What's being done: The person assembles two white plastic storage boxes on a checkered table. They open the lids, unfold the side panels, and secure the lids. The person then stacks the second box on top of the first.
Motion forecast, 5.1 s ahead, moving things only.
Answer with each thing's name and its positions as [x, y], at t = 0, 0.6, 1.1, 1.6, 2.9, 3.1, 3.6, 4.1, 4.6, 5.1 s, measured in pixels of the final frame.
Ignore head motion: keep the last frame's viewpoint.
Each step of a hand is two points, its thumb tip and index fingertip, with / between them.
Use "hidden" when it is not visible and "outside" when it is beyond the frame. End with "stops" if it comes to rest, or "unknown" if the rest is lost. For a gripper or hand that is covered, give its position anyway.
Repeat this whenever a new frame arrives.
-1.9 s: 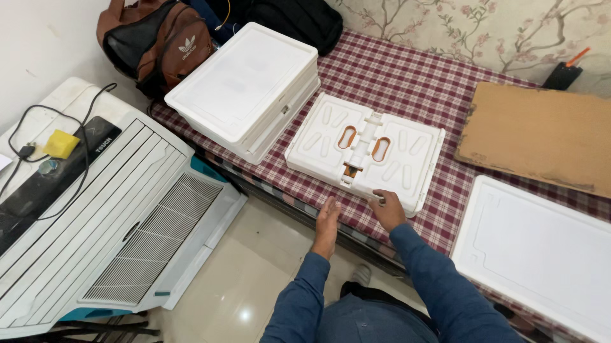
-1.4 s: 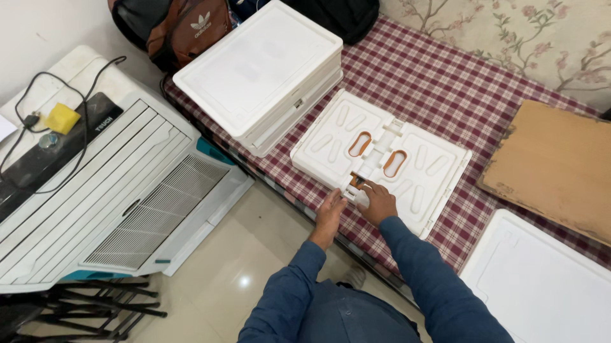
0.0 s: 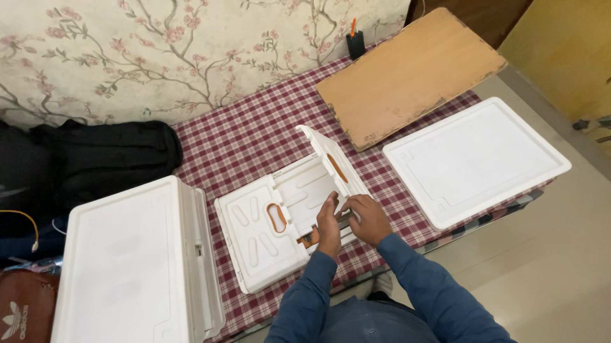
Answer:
white foldable storage box with brown handles: [291, 217] [306, 207] [313, 196] [321, 193] [285, 210] [290, 209] [297, 196] [302, 190] [296, 193] [293, 195]
left hand: [328, 199]/[334, 192] [337, 192]/[341, 187] [299, 211]/[302, 205] [262, 247]/[263, 240] [222, 265]/[211, 252] [212, 268]/[202, 253] [198, 251]/[181, 239] [225, 236]/[226, 227] [194, 220]/[196, 207] [176, 198]/[170, 194]
right hand: [352, 216]/[345, 209] [396, 192]/[385, 183] [333, 184]/[333, 173] [299, 230]/[311, 222] [201, 252]/[215, 240] [199, 254]/[207, 245] [272, 244]/[268, 230] [283, 236]/[271, 225] [266, 212]/[261, 204] [242, 181]/[242, 174]

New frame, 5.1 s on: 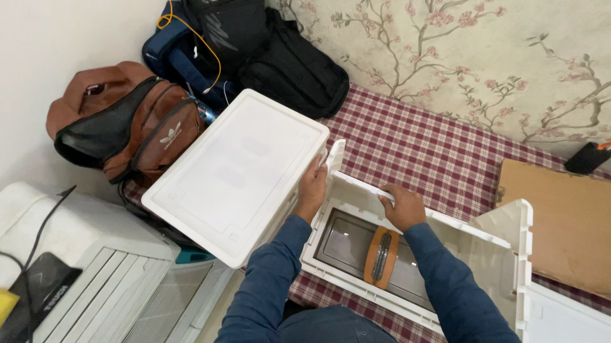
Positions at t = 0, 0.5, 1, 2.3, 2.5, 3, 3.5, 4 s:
white foldable storage box with brown handles: [411, 250] [408, 229] [404, 224] [396, 226] [397, 226] [398, 230] [390, 233] [390, 245]
left hand: [324, 164]/[320, 154] [333, 160]/[330, 144] [335, 160]/[332, 145] [434, 200]/[450, 175] [430, 203]/[446, 175] [428, 208]/[448, 182] [381, 233]/[379, 214] [377, 230]/[375, 209]
right hand: [379, 196]/[383, 189] [390, 165]/[395, 161] [391, 158]/[395, 155] [505, 228]/[534, 213] [504, 228]/[533, 212] [490, 225]/[532, 208] [400, 236]/[414, 216] [392, 238]/[404, 217]

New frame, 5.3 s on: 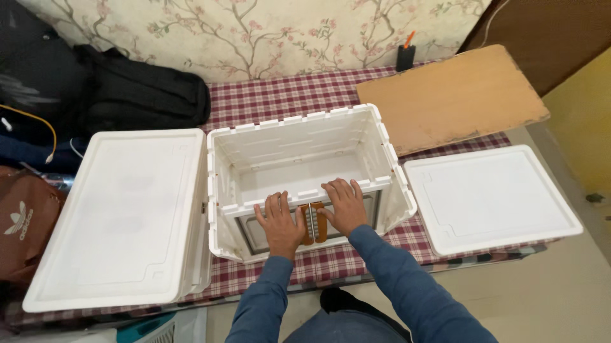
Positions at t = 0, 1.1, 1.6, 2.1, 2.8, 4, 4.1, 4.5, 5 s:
white foldable storage box with brown handles: [305, 181] [303, 182] [304, 181] [306, 183] [302, 183] [311, 186] [297, 196] stops
white rectangular plastic lid: [491, 198] [491, 198] [491, 198] [491, 198] [491, 198] [491, 198] [491, 198] [486, 208] [472, 210]
left hand: [299, 209]/[285, 192] [301, 257]/[287, 229] [337, 248]/[327, 215] [381, 243]/[383, 211] [329, 241]/[312, 219] [331, 265]/[326, 258] [354, 269]/[344, 260] [431, 260]/[411, 247] [461, 251]/[437, 241]
right hand: [321, 210]/[325, 185] [333, 259]/[333, 222] [343, 254]/[337, 221] [411, 232]/[425, 201] [372, 247]/[372, 217] [336, 252]/[340, 235] [368, 246]/[376, 231] [474, 245]/[482, 242] [487, 246]/[489, 252]

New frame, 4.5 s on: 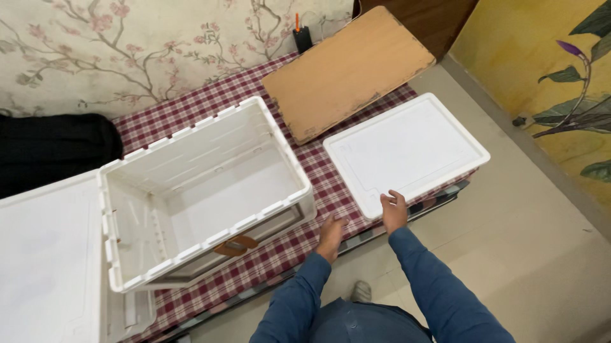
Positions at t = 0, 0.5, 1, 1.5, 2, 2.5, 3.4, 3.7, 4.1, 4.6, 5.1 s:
white rectangular plastic lid: [406, 154] [406, 153] [409, 158] [408, 156] [394, 143] [331, 129] [196, 155] [191, 159] [189, 163] [188, 171] [186, 177]
left hand: [346, 220]/[332, 214] [374, 202]/[357, 200] [363, 192]/[340, 183] [358, 199]/[331, 196] [346, 186]/[350, 183] [244, 204]/[248, 192] [102, 259]/[114, 250] [97, 255]/[109, 245] [97, 261]/[105, 253] [99, 269]/[98, 267] [92, 275]/[89, 273]
right hand: [381, 193]/[390, 188] [404, 190]/[410, 195] [395, 194]/[403, 204] [400, 187]/[402, 190] [394, 171]/[392, 176] [393, 150]/[388, 141] [269, 153]/[270, 143] [260, 157]/[260, 146] [263, 166]/[262, 163] [264, 180]/[266, 183] [266, 187]/[270, 203]

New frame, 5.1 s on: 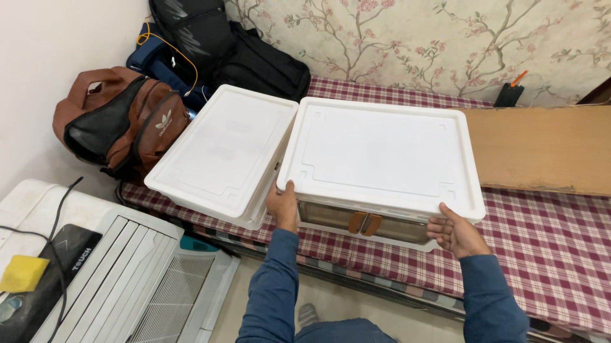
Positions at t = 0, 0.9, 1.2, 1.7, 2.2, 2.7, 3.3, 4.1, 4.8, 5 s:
white foldable storage box with brown handles: [366, 219] [366, 219] [366, 219] [366, 219] [366, 219] [366, 219] [381, 221] [382, 218] [390, 221] [392, 220]
white rectangular plastic lid: [380, 155] [378, 152] [377, 151] [380, 150] [378, 152] [374, 156] [369, 149] stops
left hand: [290, 180]/[285, 178] [286, 182]/[272, 184] [286, 182]/[274, 181] [286, 179]/[282, 179] [283, 181]/[275, 182] [282, 181]/[278, 182] [285, 195]/[276, 181] [286, 196]/[277, 181] [304, 192]/[279, 177] [303, 192]/[278, 179]
right hand: [443, 206]/[433, 221] [474, 207]/[474, 214] [473, 206]/[472, 207] [474, 206]/[473, 205] [473, 206]/[477, 204] [360, 195]/[366, 178] [306, 189]/[305, 176] [306, 183]/[305, 170] [308, 188]/[306, 174] [312, 190]/[310, 177]

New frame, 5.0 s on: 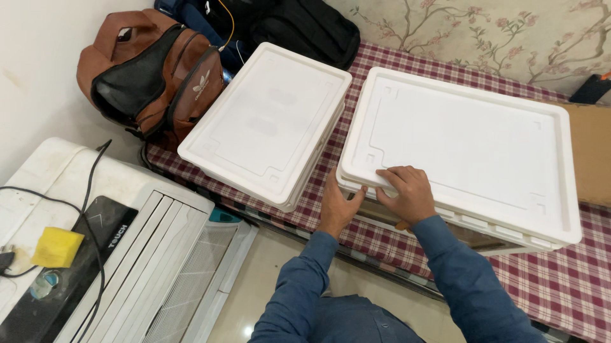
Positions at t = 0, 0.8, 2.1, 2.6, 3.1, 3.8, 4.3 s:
white foldable storage box with brown handles: [449, 225] [447, 227] [386, 215] [386, 215] [386, 215] hidden hidden
white rectangular plastic lid: [462, 152] [458, 152] [458, 150] [457, 151] [441, 155] [433, 162] [431, 159]
left hand: [365, 189]/[335, 167] [361, 192]/[338, 164] [463, 218]/[458, 194] [471, 213]/[459, 187] [483, 187]/[476, 162] [495, 130]/[497, 106] [506, 99]/[489, 106]
right hand: [379, 188]/[379, 174] [375, 194]/[371, 177] [501, 207]/[523, 190] [527, 210]/[563, 199] [533, 179]/[539, 179] [544, 128]/[542, 124] [541, 108]/[531, 114]

